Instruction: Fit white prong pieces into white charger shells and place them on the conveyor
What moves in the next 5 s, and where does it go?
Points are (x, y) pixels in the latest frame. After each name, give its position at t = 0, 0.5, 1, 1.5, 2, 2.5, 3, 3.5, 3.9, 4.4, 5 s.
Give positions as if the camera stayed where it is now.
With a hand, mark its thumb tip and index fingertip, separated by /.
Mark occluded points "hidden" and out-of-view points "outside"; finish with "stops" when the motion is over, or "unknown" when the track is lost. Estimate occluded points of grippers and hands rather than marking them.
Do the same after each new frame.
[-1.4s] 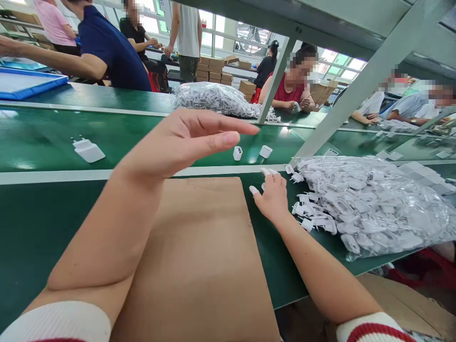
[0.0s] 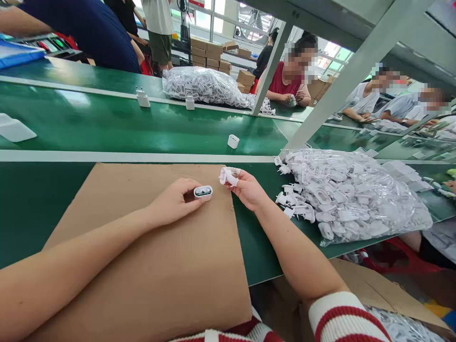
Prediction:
white charger shell: (203, 192) (198, 197) (197, 197) (198, 198) (158, 149) (137, 142) (113, 135) stops
white prong piece: (227, 177) (194, 194) (195, 195) (197, 194) (154, 143) (131, 135) (106, 127) stops
white charger shell: (233, 142) (233, 142) (233, 142) (233, 142) (233, 142) (233, 142) (176, 135) (199, 191) stops
white prong piece: hidden hidden hidden hidden hidden (248, 184) (250, 180) (232, 188) (194, 182) (204, 177) (196, 190)
left hand: (208, 200)/(207, 193) (207, 204)/(206, 198) (207, 203)/(205, 199) (208, 203)/(202, 202) (168, 155)/(161, 148) (167, 140)/(151, 117) (184, 143)/(176, 129) (209, 202)/(203, 189) (203, 201)/(204, 191) (204, 199)/(203, 194) (204, 199)/(202, 195)
right hand: (225, 178)/(225, 171) (211, 196)/(199, 183) (213, 195)/(202, 195) (210, 195)/(200, 191) (281, 214)/(281, 203) (255, 187)/(250, 175) (241, 184)/(243, 179) (234, 188)/(234, 175) (209, 183)/(203, 172) (208, 180)/(209, 175) (208, 189)/(200, 189)

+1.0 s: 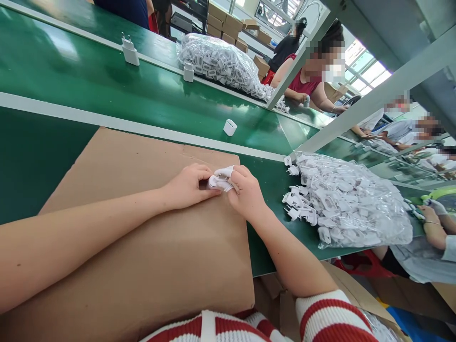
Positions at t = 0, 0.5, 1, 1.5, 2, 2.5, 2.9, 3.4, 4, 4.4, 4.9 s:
white charger shell: (214, 183) (217, 184) (173, 123) (151, 111) (125, 95) stops
white prong piece: (222, 181) (222, 180) (172, 115) (147, 101) (118, 84) stops
white charger shell: (229, 127) (229, 127) (229, 127) (229, 127) (220, 111) (222, 181) (209, 180) stops
white prong piece: hidden hidden hidden (271, 180) (298, 178) (263, 182) (232, 169) (234, 162) (222, 176) stops
left hand: (222, 191)/(218, 186) (223, 191)/(215, 189) (181, 132)/(174, 124) (181, 115)/(168, 85) (198, 122)/(192, 106) (222, 190)/(215, 175) (217, 188)/(217, 178) (218, 186)/(216, 181) (219, 186)/(215, 182) (220, 186)/(214, 183) (219, 189)/(213, 186)
right hand: (228, 184)/(217, 182) (225, 184)/(216, 178) (286, 212)/(288, 202) (265, 182)/(261, 170) (257, 177)/(260, 172) (250, 180)/(249, 167) (232, 170)/(225, 158) (226, 167)/(226, 162) (223, 176)/(216, 175) (227, 178)/(218, 179) (230, 182)/(219, 181)

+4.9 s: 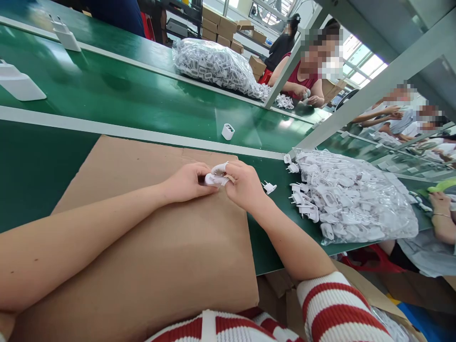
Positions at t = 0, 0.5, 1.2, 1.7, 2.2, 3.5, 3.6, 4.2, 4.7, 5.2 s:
white charger shell: (212, 181) (215, 181) (210, 148) (165, 98) (93, 97) stops
white prong piece: (218, 176) (220, 178) (204, 141) (159, 89) (83, 84) (83, 84) (83, 84) (83, 84) (83, 84) hidden
white charger shell: (228, 131) (228, 131) (228, 131) (228, 131) (228, 136) (229, 190) (228, 193) (227, 197) (226, 191) (222, 191)
white prong piece: (269, 187) (269, 187) (262, 175) (258, 167) (265, 164) (224, 183) stops
left hand: (219, 189)/(213, 187) (221, 189)/(212, 187) (201, 153)/(193, 146) (173, 108)/(147, 84) (210, 147)/(205, 128) (227, 198)/(221, 194) (226, 199)/(221, 194) (227, 199)/(221, 192) (227, 199)/(219, 194) (225, 198)/(217, 195)
right hand: (230, 183)/(219, 182) (229, 181)/(220, 179) (254, 185)/(261, 163) (253, 171)/(250, 160) (254, 169)/(251, 155) (228, 189)/(222, 192) (226, 190)/(222, 193) (233, 188)/(232, 194) (233, 190)/(228, 193) (234, 192)/(228, 195)

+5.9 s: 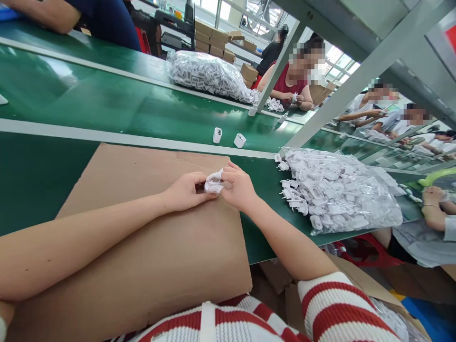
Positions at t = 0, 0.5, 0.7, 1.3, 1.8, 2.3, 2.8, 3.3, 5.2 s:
white charger shell: (212, 187) (175, 156) (163, 146) (111, 103) (111, 103) (111, 103) hidden hidden hidden
white prong piece: (215, 181) (178, 150) (165, 139) (116, 97) (116, 97) hidden hidden hidden hidden
white charger shell: (217, 135) (217, 135) (217, 135) (177, 127) (174, 123) (175, 118) (166, 110) (146, 102) (123, 96)
right hand: (223, 189)/(217, 190) (263, 194)/(273, 178) (280, 191)/(289, 188) (283, 198)/(296, 196) (319, 174)/(328, 171) unknown

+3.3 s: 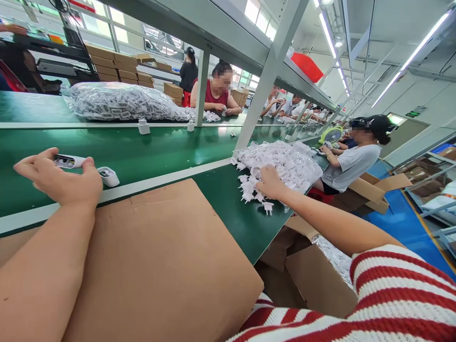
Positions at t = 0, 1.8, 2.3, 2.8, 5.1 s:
white charger shell: (69, 162) (29, 166) (73, 168) (102, 170) (110, 169)
left hand: (95, 165)/(56, 149) (74, 157)/(35, 153) unknown
right hand: (259, 180)/(260, 175) (258, 190)/(256, 185) (262, 169)/(270, 166) (263, 179)/(266, 174) (183, 203)/(176, 188)

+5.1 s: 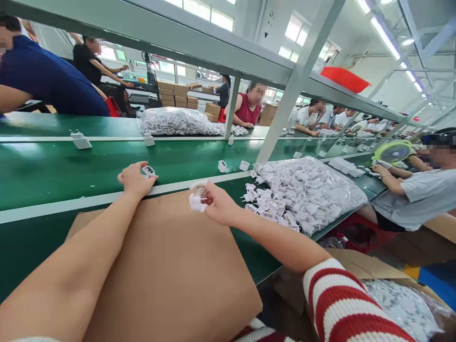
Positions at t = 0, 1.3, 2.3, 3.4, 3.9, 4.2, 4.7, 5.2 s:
white charger shell: (148, 172) (147, 226) stops
white charger shell: hidden (125, 182) (191, 227) (197, 224) (192, 227) stops
white prong piece: (197, 200) (208, 197) (201, 210) (196, 213) (197, 218) stops
left hand: (162, 176)/(153, 165) (136, 183)/(127, 187) (193, 231)/(193, 221) (210, 233)/(199, 216) (200, 232)/(200, 220) (200, 231)/(194, 228) (200, 231)/(196, 230) (196, 231)/(197, 226)
right hand: (194, 207)/(190, 193) (210, 202)/(208, 196) (199, 212)/(199, 207) (196, 214)/(197, 209) (200, 221)/(194, 215) (201, 222)/(191, 223) (205, 223)/(205, 226) (205, 224)/(205, 225)

